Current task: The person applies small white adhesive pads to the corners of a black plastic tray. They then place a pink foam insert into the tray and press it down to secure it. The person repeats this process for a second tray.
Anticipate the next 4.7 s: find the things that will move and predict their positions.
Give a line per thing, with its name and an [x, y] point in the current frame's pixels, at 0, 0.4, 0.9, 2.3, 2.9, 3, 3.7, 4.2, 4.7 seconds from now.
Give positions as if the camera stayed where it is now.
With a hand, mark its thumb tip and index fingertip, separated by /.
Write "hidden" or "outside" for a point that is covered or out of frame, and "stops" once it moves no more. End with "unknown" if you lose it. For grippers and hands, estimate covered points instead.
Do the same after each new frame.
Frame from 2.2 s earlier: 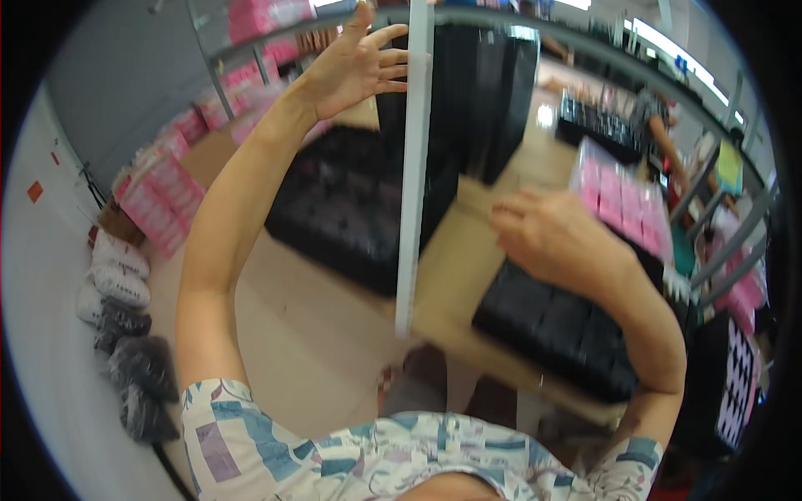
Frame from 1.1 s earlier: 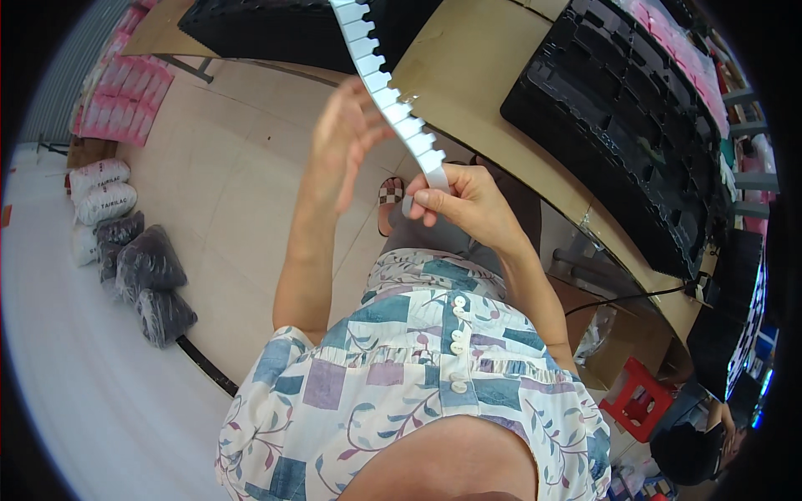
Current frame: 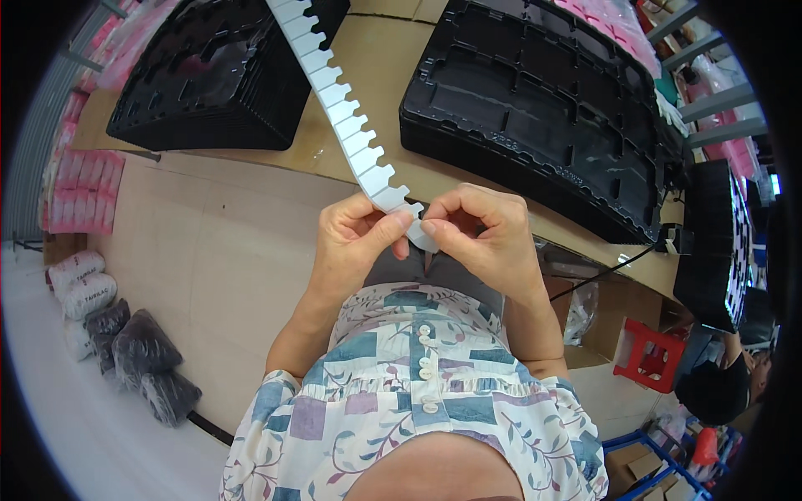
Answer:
long white strip of adhesive pads: [321, 75] [301, 60] [326, 44] [332, 49] [331, 46] [328, 46] [315, 24] [317, 9] [327, 4]
small white adhesive pad: [421, 235] [404, 231] [463, 103] [478, 88] hidden hidden hidden [456, 100] hidden
small white adhesive pad: hidden hidden hidden hidden [432, 135] [430, 135] [517, 6] [489, 2] [486, 1]
left hand: [403, 217]/[410, 209] [393, 167]/[402, 166] [417, 160]/[427, 147] [418, 165]/[429, 151] [424, 134]/[421, 120] [422, 133]/[420, 119] [480, 148]/[476, 143] [480, 161]/[477, 153] [480, 160]/[478, 153]
right hand: [431, 224]/[435, 220] [440, 216]/[442, 215] [466, 87]/[479, 86] [485, 76]/[494, 83] [448, 128]/[448, 125] [446, 130]/[448, 126] [525, 3]/[532, 10] outside outside

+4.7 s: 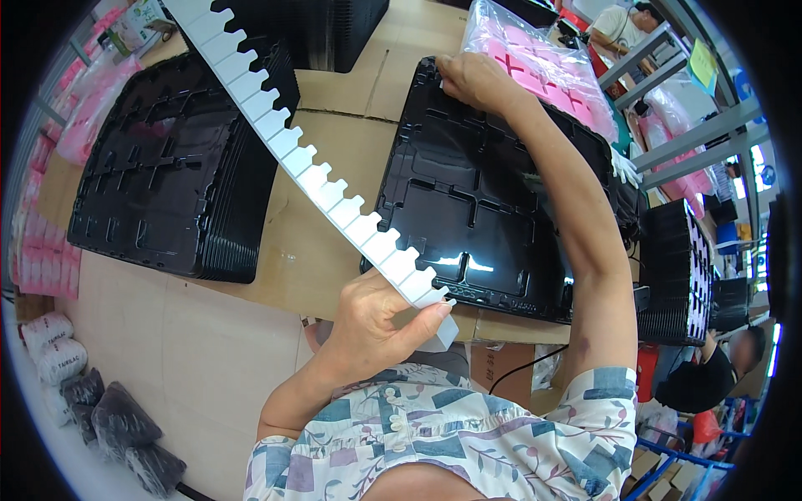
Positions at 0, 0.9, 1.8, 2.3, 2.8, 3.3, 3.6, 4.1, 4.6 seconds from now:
long white strip of adhesive pads: [276, 132] [290, 117] [285, 115] [274, 129] [278, 158] [340, 162] [376, 152] [395, 128] [430, 103]
small white adhesive pad: [442, 84] [440, 83] [444, 83] [475, 53] hidden hidden hidden hidden hidden
small white adhesive pad: hidden hidden hidden hidden [456, 253] [488, 281] [512, 285] [504, 309] [588, 156]
left hand: [441, 312]/[438, 300] [436, 301]/[433, 289] [435, 293]/[432, 286] [427, 316]/[426, 313] [457, 256]/[456, 229] [482, 268]/[489, 279] [506, 274]/[508, 268] [500, 237]/[515, 255] [505, 273]/[510, 272]
right hand: [443, 80]/[450, 74] [440, 79]/[443, 75] [446, 73]/[451, 71] [481, 52]/[473, 54] [490, 225]/[489, 230] [502, 301]/[521, 301] [528, 291]/[542, 293] [534, 296]/[539, 305] [594, 151]/[601, 154]

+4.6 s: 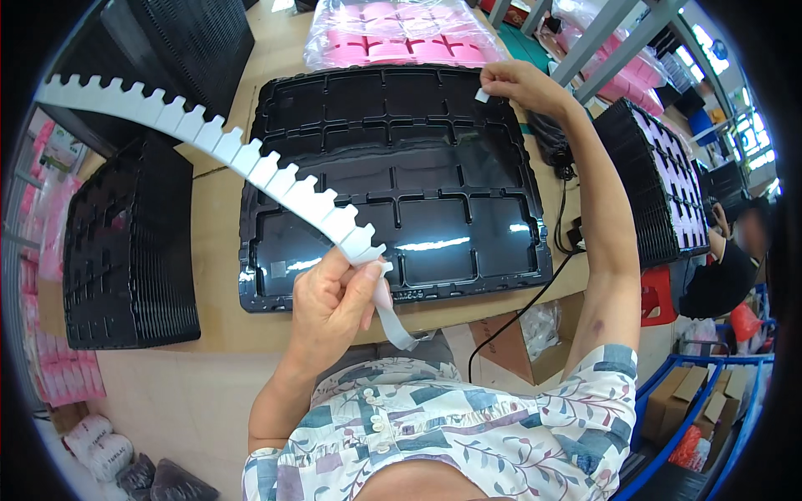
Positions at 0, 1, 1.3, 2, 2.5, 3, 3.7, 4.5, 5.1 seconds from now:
long white strip of adhesive pads: [228, 148] [222, 165] [226, 169] [201, 181] [202, 183] [200, 185] [212, 194] [225, 168] [192, 227]
small white adhesive pad: [482, 95] [480, 93] [479, 93] [474, 115] [476, 91] [480, 94] [479, 93] hidden hidden
left hand: [374, 266]/[384, 262] [382, 277]/[388, 270] [374, 272]/[385, 265] [388, 245]/[395, 238] [381, 260]/[389, 253] [378, 264]/[387, 257] [382, 269]/[388, 261] [384, 251]/[381, 234] [398, 267]/[410, 279]
right hand: [486, 87]/[497, 86] [476, 98]/[480, 90] [484, 89]/[488, 88] [480, 107]/[481, 110] [475, 88]/[483, 83] [476, 91]/[483, 87] [483, 84]/[486, 82] [475, 188]/[459, 180] [428, 284]/[426, 278]

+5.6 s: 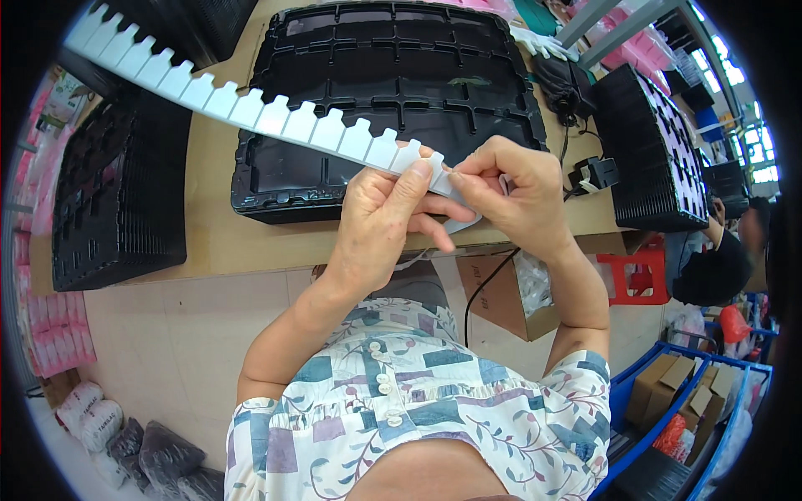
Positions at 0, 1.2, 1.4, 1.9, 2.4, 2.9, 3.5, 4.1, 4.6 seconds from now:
long white strip of adhesive pads: [226, 103] [265, 92] [267, 91] [270, 93] [158, 155] [89, 192] stops
small white adhesive pad: [437, 173] [506, 154] [508, 155] [510, 156] [513, 163] hidden hidden hidden hidden
left hand: [419, 159]/[447, 170] [382, 173]/[381, 166] [383, 173]/[382, 165] [387, 177]/[386, 169] [236, 243]/[235, 219] outside [361, 12]/[355, 5] outside outside
right hand: [458, 182]/[470, 177] [517, 148]/[520, 144] [521, 148]/[522, 145] [518, 148]/[528, 144] [608, 234]/[611, 239] [566, 269]/[567, 265] [646, 270]/[648, 256] outside outside

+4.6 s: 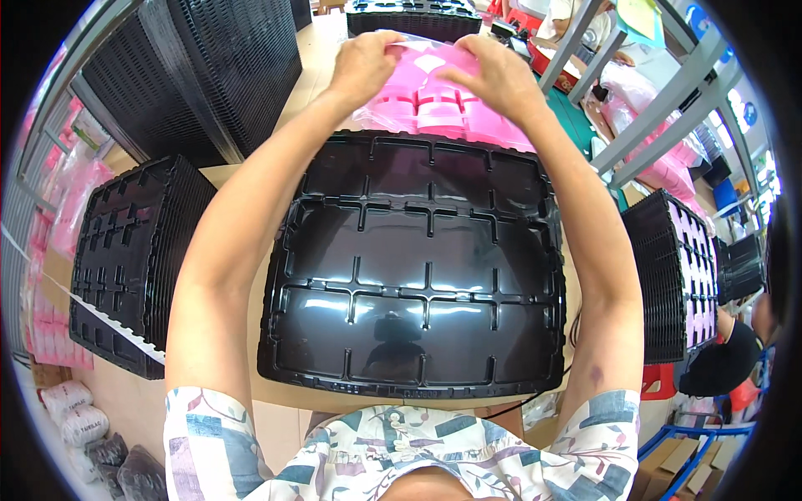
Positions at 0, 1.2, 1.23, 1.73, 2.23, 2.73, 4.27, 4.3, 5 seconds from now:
pink foam insert with cross-shaped cutouts: [436, 90] [448, 262] [447, 262] [439, 274] [439, 269] [438, 265] [429, 265] stops
left hand: [396, 49]/[399, 46] [311, 315]/[330, 304] [310, 318]/[328, 307] [293, 322]/[305, 311] [286, 302]/[294, 291] [291, 332]/[304, 326] [286, 342]/[306, 327] [287, 342]/[307, 327] [272, 346]/[300, 331]
right hand: [440, 71]/[464, 50] [561, 323]/[571, 313] [560, 325]/[572, 312] [534, 379]/[554, 351] [541, 358]/[552, 339] [541, 366]/[539, 359] [543, 371]/[535, 359] [542, 371]/[535, 359] [536, 373]/[533, 360]

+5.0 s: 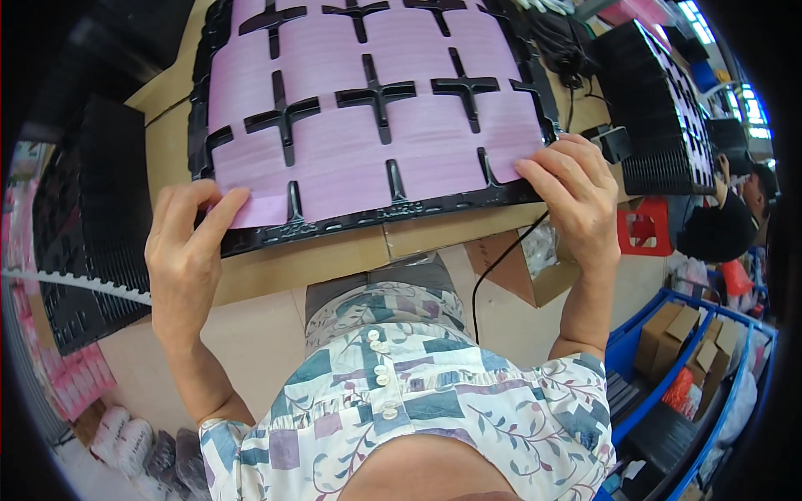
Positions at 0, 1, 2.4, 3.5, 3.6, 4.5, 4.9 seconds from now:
left hand: [214, 227]/[234, 190] [217, 225]/[234, 181] [325, 272]/[278, 155] [323, 264]/[297, 170] [324, 263]/[298, 169] [309, 241]/[263, 179] [291, 259]/[248, 187]
right hand: [538, 183]/[531, 162] [555, 176]/[543, 159] [513, 162]/[512, 125] [485, 246]/[497, 182] [481, 247]/[491, 176] [506, 233]/[523, 156] [520, 227]/[531, 158]

